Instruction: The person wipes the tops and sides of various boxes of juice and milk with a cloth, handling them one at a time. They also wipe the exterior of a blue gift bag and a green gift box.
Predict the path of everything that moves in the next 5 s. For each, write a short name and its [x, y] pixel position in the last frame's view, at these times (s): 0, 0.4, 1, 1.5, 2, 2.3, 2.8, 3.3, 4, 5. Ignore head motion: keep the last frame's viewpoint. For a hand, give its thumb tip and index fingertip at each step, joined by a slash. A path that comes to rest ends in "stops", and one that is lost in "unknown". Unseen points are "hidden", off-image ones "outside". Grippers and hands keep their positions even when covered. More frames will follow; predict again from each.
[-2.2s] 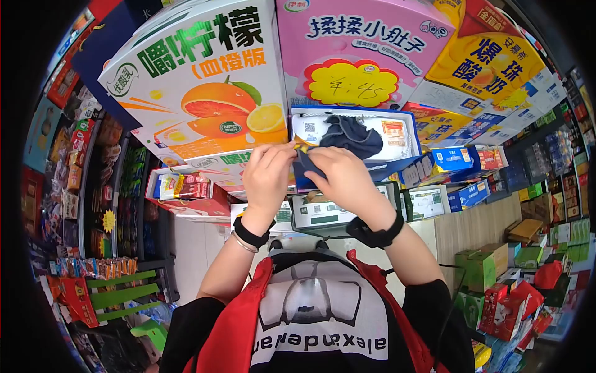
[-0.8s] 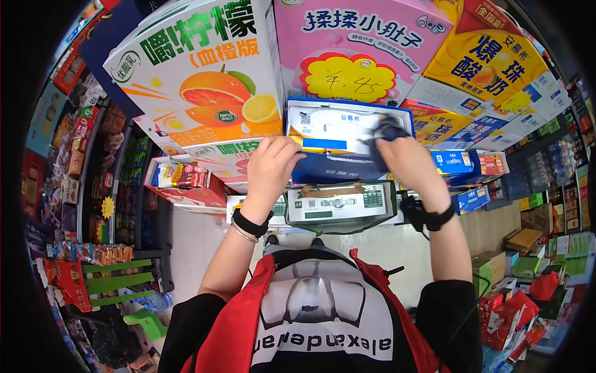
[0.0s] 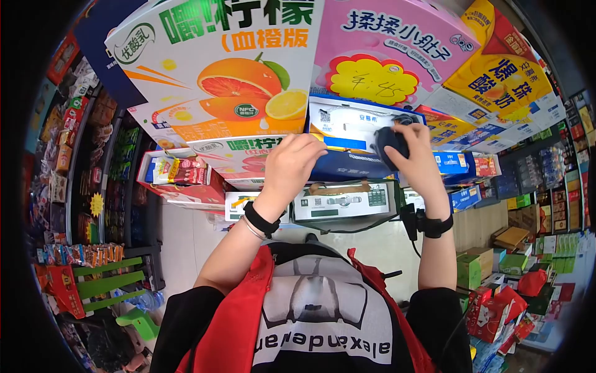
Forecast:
dark blue cloth: [391, 143] [382, 137] [354, 112] [404, 133] [379, 151] [388, 158] [342, 175] [327, 177] [307, 180] [265, 193]
left hand: [320, 155]/[321, 149] [316, 156]/[320, 150] [318, 155]/[321, 150] [321, 150]/[323, 145] [322, 148]/[323, 143] [315, 149]/[322, 142] [313, 156]/[327, 144] [315, 153]/[326, 141] [305, 162]/[322, 142] [225, 235]/[229, 214]
right hand: [388, 151]/[391, 132] [390, 126]/[392, 117] [369, 129]/[354, 116] [400, 164]/[396, 145] [355, 154]/[379, 136] [390, 154]/[417, 154] [313, 153]/[339, 159] [424, 167]/[430, 156] [314, 173]/[311, 163] [261, 208]/[263, 190]

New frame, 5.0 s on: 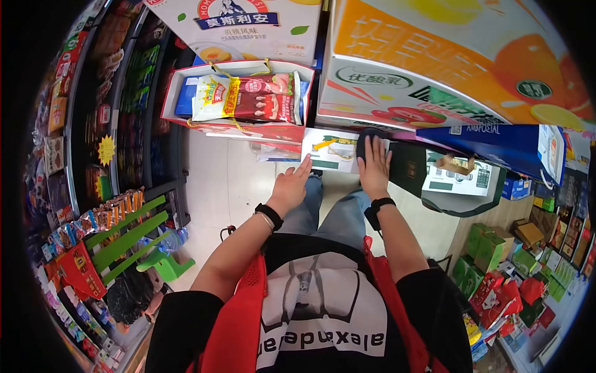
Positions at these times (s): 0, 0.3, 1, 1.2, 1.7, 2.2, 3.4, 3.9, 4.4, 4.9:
dark blue cloth: [369, 141] [314, 133] [343, 129] [318, 130] [383, 151] [314, 152] [368, 171] [344, 136] [315, 132] [365, 155]
left hand: [301, 191]/[309, 162] [297, 191]/[306, 163] [296, 191]/[305, 163] [295, 192]/[304, 165] [295, 191]/[307, 163] [292, 180]/[295, 150] [305, 176]/[311, 153] [304, 191]/[302, 165] [306, 193]/[289, 160] [304, 194]/[293, 158]
right hand: [358, 159]/[366, 137] [313, 160]/[311, 139] [327, 147]/[335, 129] [308, 157]/[309, 137] [368, 177]/[375, 159] [317, 185]/[310, 168] [368, 189]/[366, 182] [336, 168]/[332, 149] [315, 159]/[307, 139] [367, 191]/[362, 171]

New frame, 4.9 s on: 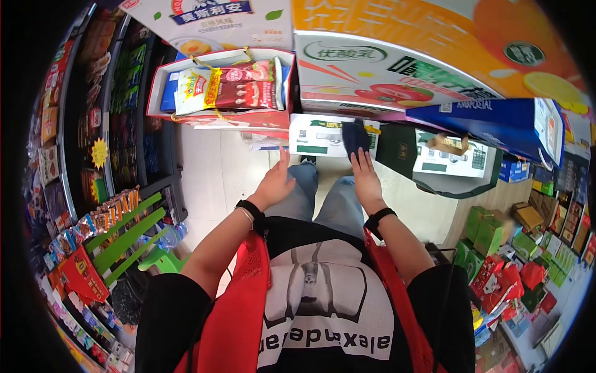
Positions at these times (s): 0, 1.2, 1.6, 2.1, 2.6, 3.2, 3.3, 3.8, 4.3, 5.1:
dark blue cloth: [355, 138] [502, 224] [493, 171] [470, 150] [439, 156] [442, 149] [422, 152] [482, 162] [460, 147] [440, 196]
left hand: [293, 180]/[280, 145] [461, 165]/[458, 149] [466, 157]/[471, 127] [422, 149]/[417, 114] [413, 148]/[417, 115] [417, 149]/[412, 115] [416, 149]/[412, 114] [413, 148]/[410, 114] [415, 150]/[414, 117] [416, 147]/[409, 117]
right hand: [358, 174]/[352, 154] [511, 238]/[510, 223] [488, 184]/[497, 163] [454, 167]/[457, 146] [446, 170]/[435, 160] [441, 169]/[432, 161] [430, 175]/[417, 168] [483, 165]/[478, 163] [460, 157]/[454, 148] [448, 204]/[444, 200]

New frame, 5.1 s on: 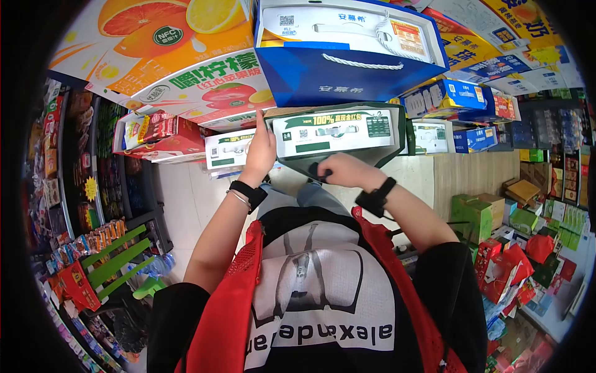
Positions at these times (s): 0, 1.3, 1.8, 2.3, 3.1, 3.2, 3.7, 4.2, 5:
dark blue cloth: [319, 172] [286, 137] [431, 139] [515, 152] hidden hidden hidden hidden hidden
left hand: [270, 132]/[255, 109] [261, 168]/[269, 154] [370, 150]/[378, 139] [462, 168]/[465, 160] unknown
right hand: [331, 177]/[326, 175] [304, 152]/[289, 150] [447, 149]/[438, 130] [522, 161]/[518, 142] unknown

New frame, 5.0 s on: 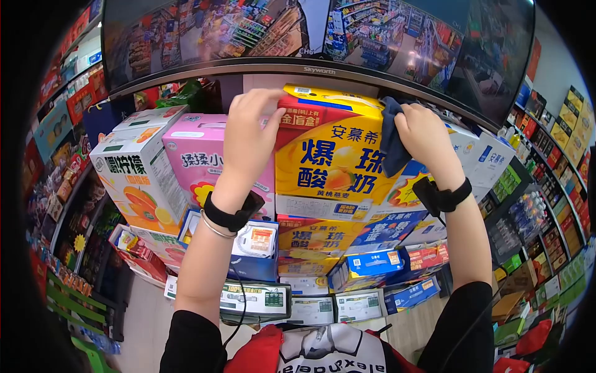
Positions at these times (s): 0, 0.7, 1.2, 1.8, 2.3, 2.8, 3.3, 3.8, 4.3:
dark blue cloth: [392, 133] [279, 103] [298, 217] [354, 181] [413, 155] [369, 226] [337, 242] [393, 220] [455, 135]
left hand: [280, 112]/[277, 97] [233, 145]/[229, 114] [242, 149]/[237, 113] [293, 153]/[293, 123] [299, 181]/[302, 153] [301, 212]/[306, 190] [242, 244]/[241, 226] [268, 249]/[274, 232] [366, 238]/[379, 218]
right hand: [399, 115]/[402, 115] [279, 121]/[274, 97] [315, 227]/[309, 220] [348, 197]/[345, 182] [402, 160]/[412, 141] [354, 234]/[363, 222] [326, 238]/[326, 236] [408, 220]/[402, 205] [455, 140]/[452, 128]

